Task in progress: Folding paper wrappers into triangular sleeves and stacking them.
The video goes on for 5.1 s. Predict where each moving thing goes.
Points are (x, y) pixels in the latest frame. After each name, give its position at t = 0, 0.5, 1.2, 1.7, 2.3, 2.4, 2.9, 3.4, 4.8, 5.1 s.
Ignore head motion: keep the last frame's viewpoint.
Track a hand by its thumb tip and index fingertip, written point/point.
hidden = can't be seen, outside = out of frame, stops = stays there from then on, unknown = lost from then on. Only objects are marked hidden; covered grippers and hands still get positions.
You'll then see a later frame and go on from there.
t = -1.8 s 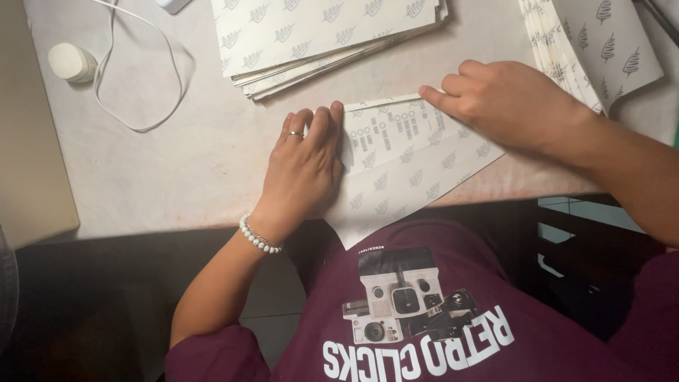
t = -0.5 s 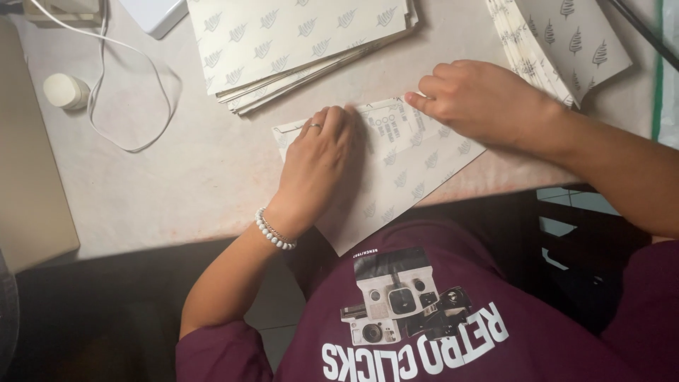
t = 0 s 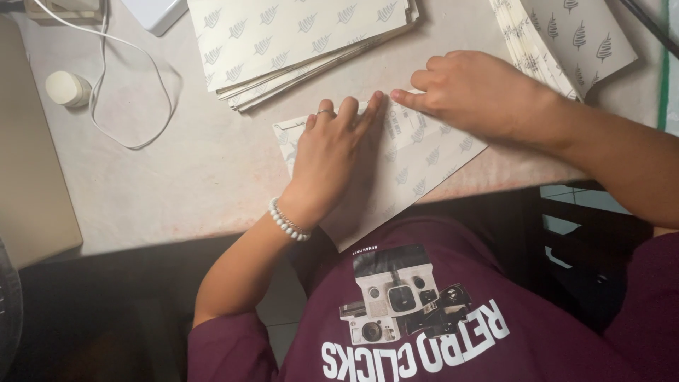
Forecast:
leaf-patterned paper wrapper: (382, 164) (382, 162) (381, 163) (381, 159) (398, 78) (390, 86) (379, 110) (424, 121) (432, 126) (423, 133)
left hand: (342, 136)/(375, 95) (360, 137)/(375, 97) (362, 133)/(378, 98) (359, 123)/(372, 100) (324, 124)/(331, 106) (334, 133)/(331, 111) (343, 158)/(333, 122) (308, 133)/(306, 123) (336, 184)/(339, 183) (336, 184)/(337, 185)
right hand: (444, 90)/(394, 93) (452, 88)/(444, 97) (489, 82)/(446, 82) (534, 72)/(492, 56) (409, 98)/outside (405, 96)/outside (404, 110)/outside (386, 91)/(336, 97) (364, 216)/(358, 187) (378, 209)/(367, 198)

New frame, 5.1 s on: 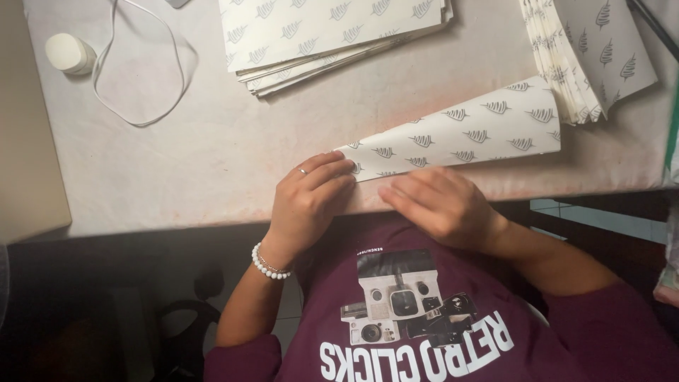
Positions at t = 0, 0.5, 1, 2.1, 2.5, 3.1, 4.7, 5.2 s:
left hand: (352, 178)/(353, 179) (349, 179)/(348, 183) (344, 181)/(343, 184) (335, 192)/(358, 172) (338, 195)/(362, 181) (366, 186)/(375, 178) (343, 189)/(369, 183) (366, 191)/(396, 159)
right hand: (395, 206)/(384, 195) (407, 175)/(401, 169) (416, 176)/(402, 171) (463, 108)/(458, 103) (456, 147)/(467, 121) (495, 154)/(473, 159) (490, 99)/(496, 76) (432, 137)/(420, 111)

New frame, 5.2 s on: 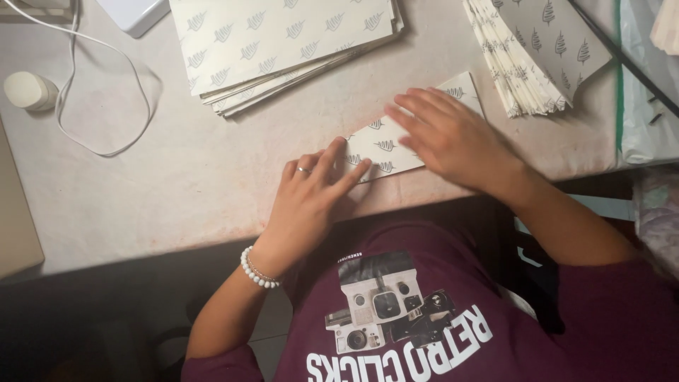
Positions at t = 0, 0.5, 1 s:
leaf-patterned paper wrapper: (405, 136) (470, 12) (552, 22)
left hand: (342, 198)/(366, 164) (271, 171)/(252, 152) (262, 156)/(243, 126)
right hand: (398, 140)/(384, 116) outside (358, 48)/outside

